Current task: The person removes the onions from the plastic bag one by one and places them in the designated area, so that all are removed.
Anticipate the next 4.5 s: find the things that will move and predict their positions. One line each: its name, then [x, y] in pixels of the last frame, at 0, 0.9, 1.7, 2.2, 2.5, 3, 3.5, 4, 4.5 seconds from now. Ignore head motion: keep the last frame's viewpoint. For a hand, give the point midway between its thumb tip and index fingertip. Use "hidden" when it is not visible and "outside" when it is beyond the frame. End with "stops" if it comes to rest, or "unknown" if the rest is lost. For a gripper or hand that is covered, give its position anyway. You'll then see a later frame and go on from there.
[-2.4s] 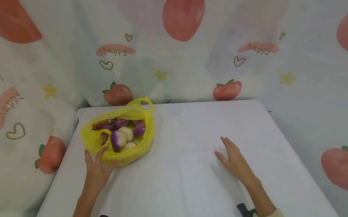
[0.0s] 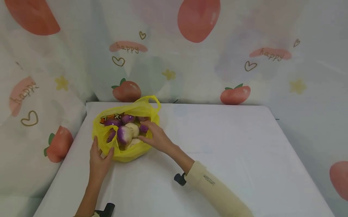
purple and white onion: [125, 135] [124, 134] [126, 134] [131, 127] [139, 123] [158, 118] [179, 118] [192, 119] [194, 124]
left hand: [112, 141] [115, 142] [115, 143] [115, 143] [117, 144] [118, 147] stops
right hand: [146, 131] [132, 130] [132, 133] [136, 127] [143, 123] [165, 117] [186, 118] [199, 119] [202, 124]

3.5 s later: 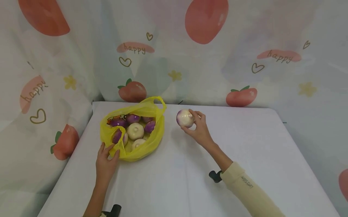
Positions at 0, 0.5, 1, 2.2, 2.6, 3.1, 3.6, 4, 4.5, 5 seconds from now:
purple and white onion: [185, 119] [197, 121] [199, 125] [199, 128] stops
right hand: [192, 119] [204, 121] [207, 125] [208, 128] [207, 127] [201, 118] [179, 114] [164, 114] [150, 120] [143, 127]

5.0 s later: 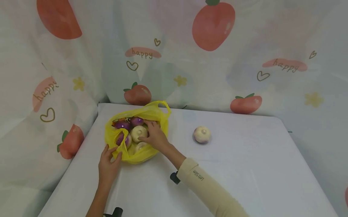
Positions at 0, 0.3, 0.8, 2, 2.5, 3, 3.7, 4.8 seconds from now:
purple and white onion: [142, 148] [142, 148] [141, 149] [141, 151] [142, 141] [149, 134] [171, 125] [218, 122]
right hand: [147, 129] [147, 135] [144, 145] [147, 150] [148, 139] [158, 131] [179, 123] [225, 121]

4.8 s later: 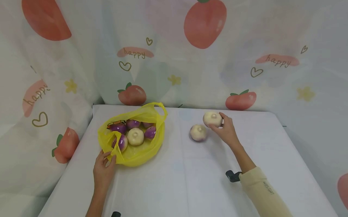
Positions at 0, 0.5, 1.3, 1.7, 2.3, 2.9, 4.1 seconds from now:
purple and white onion: [213, 119] [217, 127] [216, 132] stops
right hand: [220, 119] [225, 126] [225, 131] [225, 130] [225, 121] [214, 109] [166, 109]

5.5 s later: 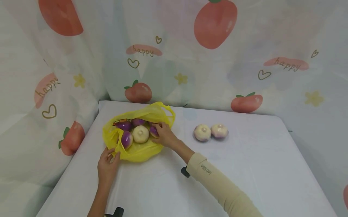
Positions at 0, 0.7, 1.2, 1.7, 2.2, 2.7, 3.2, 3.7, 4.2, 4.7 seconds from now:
purple and white onion: [156, 130] [156, 132] [157, 132] [159, 130] [169, 127] [181, 125] [197, 123] [211, 124] [226, 127] [237, 126]
right hand: [159, 132] [162, 130] [164, 132] [164, 129] [174, 127] [187, 125] [204, 123] [218, 125] [234, 127] [244, 127]

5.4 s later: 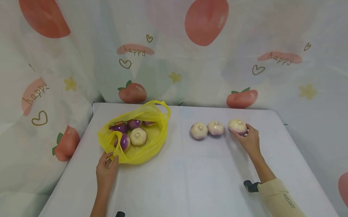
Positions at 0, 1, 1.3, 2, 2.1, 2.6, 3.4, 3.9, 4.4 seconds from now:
purple and white onion: [238, 127] [234, 133] stops
right hand: [245, 127] [243, 133] [243, 134] [240, 125] [238, 123] [225, 120] [192, 120] [171, 125] [162, 125]

